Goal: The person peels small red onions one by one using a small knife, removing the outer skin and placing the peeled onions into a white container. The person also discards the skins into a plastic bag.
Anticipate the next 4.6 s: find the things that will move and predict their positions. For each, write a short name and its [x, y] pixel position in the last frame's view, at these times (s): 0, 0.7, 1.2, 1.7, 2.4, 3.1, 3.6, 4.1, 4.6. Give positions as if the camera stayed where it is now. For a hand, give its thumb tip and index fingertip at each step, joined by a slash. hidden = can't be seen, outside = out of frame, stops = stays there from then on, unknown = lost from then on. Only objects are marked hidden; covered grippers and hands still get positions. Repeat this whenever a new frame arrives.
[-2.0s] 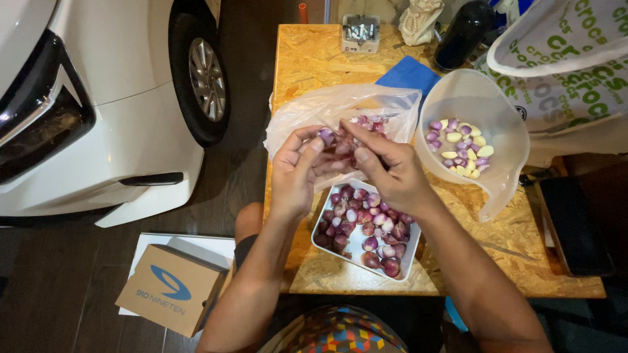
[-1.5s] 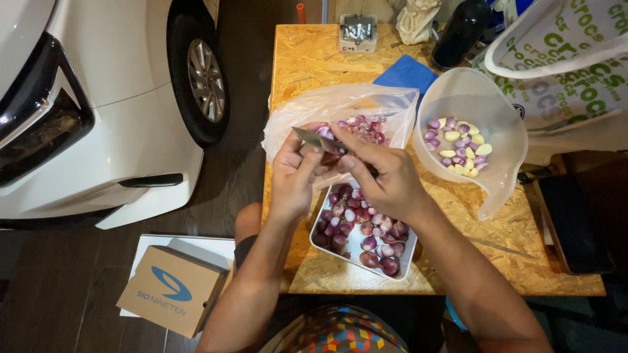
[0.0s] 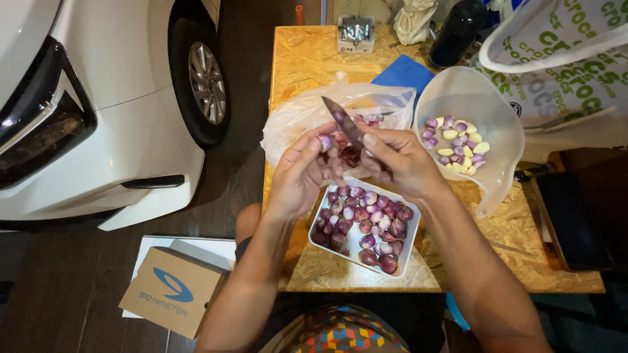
small knife: [353, 131] [365, 118] [325, 144] [326, 142] [329, 148] [338, 137] stops
small red onion: [325, 142] [316, 135] [313, 135] [318, 137] [322, 138] [324, 141] [324, 141] [331, 145] [326, 146]
left hand: [313, 143]/[333, 129] [302, 136]/[319, 130] [303, 137]/[311, 114] [314, 147]/[321, 130] [320, 148]/[323, 125] [321, 149]/[323, 129] [321, 147]/[329, 128] [325, 148]/[329, 132] [323, 149]/[327, 133]
right hand: [367, 139]/[349, 127] [363, 131]/[374, 109] [337, 160]/[330, 125] [341, 158]/[328, 126] [347, 163]/[336, 131] [354, 152]/[340, 131] [357, 151]/[336, 134] [359, 145]/[337, 131] [359, 144]/[336, 145]

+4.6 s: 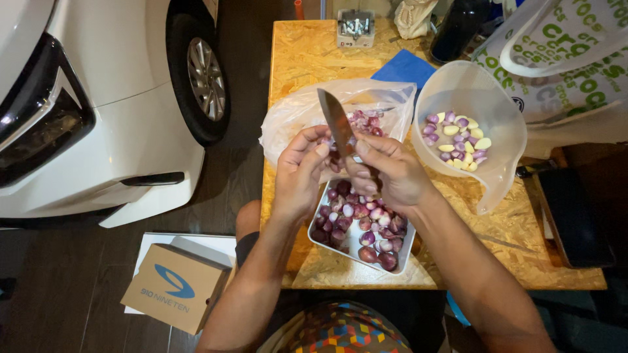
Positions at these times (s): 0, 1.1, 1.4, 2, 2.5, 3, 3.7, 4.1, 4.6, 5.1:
small knife: [342, 133] [361, 116] [333, 153] [331, 152] [351, 135] [332, 149] [340, 129] [346, 131] [357, 117] [332, 147]
small red onion: [328, 144] [326, 140] [324, 139] [326, 140] [329, 143] [325, 135] [332, 136] [326, 133] [317, 130] [323, 134]
left hand: [324, 147]/[329, 131] [329, 155]/[327, 128] [327, 153]/[323, 128] [328, 155]/[326, 132] [329, 153]/[332, 128] [319, 145]/[324, 124] [332, 144]/[334, 123] [321, 141]/[328, 123] [306, 137]/[323, 118] [311, 141]/[328, 144]
right hand: [361, 142]/[338, 143] [358, 137]/[367, 100] [352, 164]/[337, 133] [350, 165]/[334, 132] [367, 146]/[346, 129] [347, 162]/[335, 127] [355, 143]/[340, 124] [363, 140]/[341, 140] [369, 134]/[354, 111] [347, 160]/[334, 128]

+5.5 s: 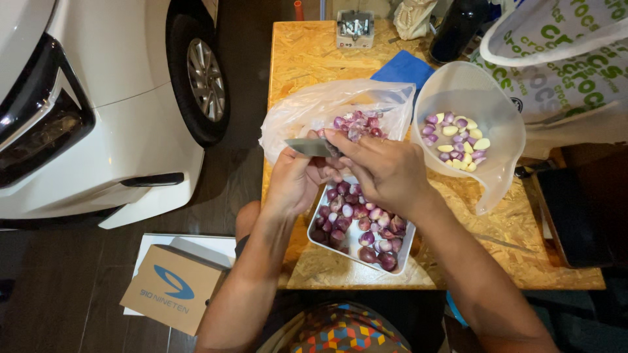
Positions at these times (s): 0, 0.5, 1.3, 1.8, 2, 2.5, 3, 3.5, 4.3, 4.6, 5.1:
small knife: [325, 148] [327, 137] [353, 128] [354, 128] [357, 126] [358, 121] [351, 132] [339, 134] [333, 145] [330, 140] [349, 129]
left hand: [309, 137]/[328, 145] [316, 144]/[335, 145] [321, 147]/[341, 141] [318, 142]/[341, 137] [313, 139]/[326, 126] [316, 143]/[324, 116] [324, 148]/[308, 117] [325, 144]/[322, 121] [328, 150]/[325, 124] [330, 153]/[324, 130] [321, 139]/[322, 115]
right hand: [347, 160]/[328, 129] [347, 153]/[335, 124] [369, 138]/[353, 122] [367, 141]/[355, 125] [371, 138]/[357, 122] [359, 138]/[357, 114] [346, 145]/[335, 115] [344, 144]/[331, 125] [349, 158]/[336, 128] [348, 153]/[338, 128] [353, 144]/[339, 119]

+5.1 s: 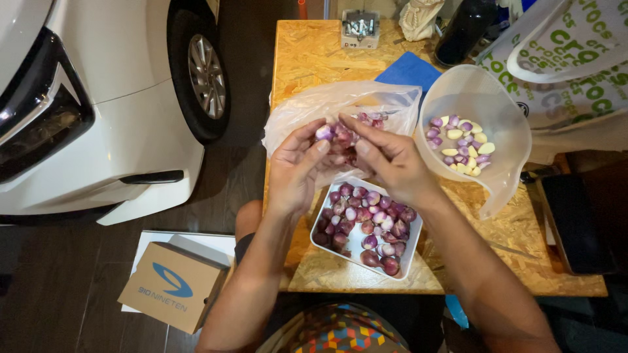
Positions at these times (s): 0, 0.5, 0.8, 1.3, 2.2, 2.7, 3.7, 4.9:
small knife: [353, 132] [340, 136] [354, 132] [353, 132] [368, 121] [380, 118] [358, 149] [341, 141]
small red onion: [325, 133] [328, 139] [331, 135] [341, 153] hidden hidden hidden hidden
left hand: [325, 142]/[326, 118] [330, 147]/[326, 129] [323, 143]/[327, 129] [347, 162]/[342, 145] [366, 206]/[373, 178] [346, 235]/[346, 230] [366, 226]/[365, 225] [327, 139]/[334, 124]
right hand: [358, 148]/[343, 122] [355, 152]/[345, 126] [362, 142]/[349, 122] [348, 148]/[344, 136] [370, 136]/[379, 104] [373, 142]/[365, 134] [378, 180]/[356, 152] [355, 155]/[347, 118]

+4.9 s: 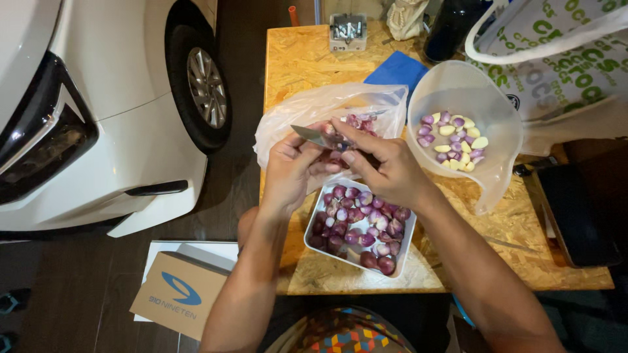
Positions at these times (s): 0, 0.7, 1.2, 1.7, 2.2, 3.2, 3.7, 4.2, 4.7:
small knife: [331, 142] [337, 147] [342, 136] [341, 132] [359, 123] [329, 137] [340, 130] [361, 118] [360, 120]
small red onion: [328, 130] [329, 137] [328, 136] [324, 131] [326, 135] [328, 137] [324, 131] [311, 131] [314, 134]
left hand: [319, 141]/[326, 127] [325, 148]/[333, 138] [323, 144]/[331, 125] [315, 133]/[325, 121] [320, 141]/[326, 127] [324, 143]/[329, 126] [315, 133]/[321, 118] [303, 137]/[313, 120] [302, 137]/[313, 120]
right hand: [346, 156]/[335, 120] [352, 159]/[337, 129] [351, 145]/[338, 125] [357, 142]/[339, 130] [362, 137]/[364, 129] [343, 151]/[334, 122] [355, 142]/[338, 128] [376, 126]/[357, 118] [356, 138]/[366, 132]

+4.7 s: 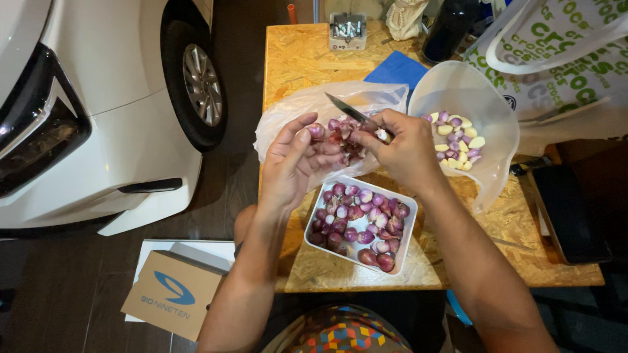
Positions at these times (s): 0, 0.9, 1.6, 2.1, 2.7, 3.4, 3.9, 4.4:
small knife: [360, 118] [328, 139] [338, 130] [329, 142] [336, 129] [341, 135] [342, 134] [326, 144]
small red onion: [315, 131] [321, 131] [323, 134] [322, 135] [324, 134] [324, 142] stops
left hand: [303, 135]/[314, 118] [317, 142]/[323, 123] [318, 141]/[324, 120] [319, 145]/[322, 126] [319, 143]/[322, 121] [318, 145]/[320, 131] stops
right hand: [356, 136]/[366, 130] [343, 153]/[329, 120] [355, 145]/[338, 125] [347, 157]/[334, 127] [352, 145]/[334, 124] [358, 140]/[335, 150] [359, 144]/[335, 124] [344, 154]/[331, 133]

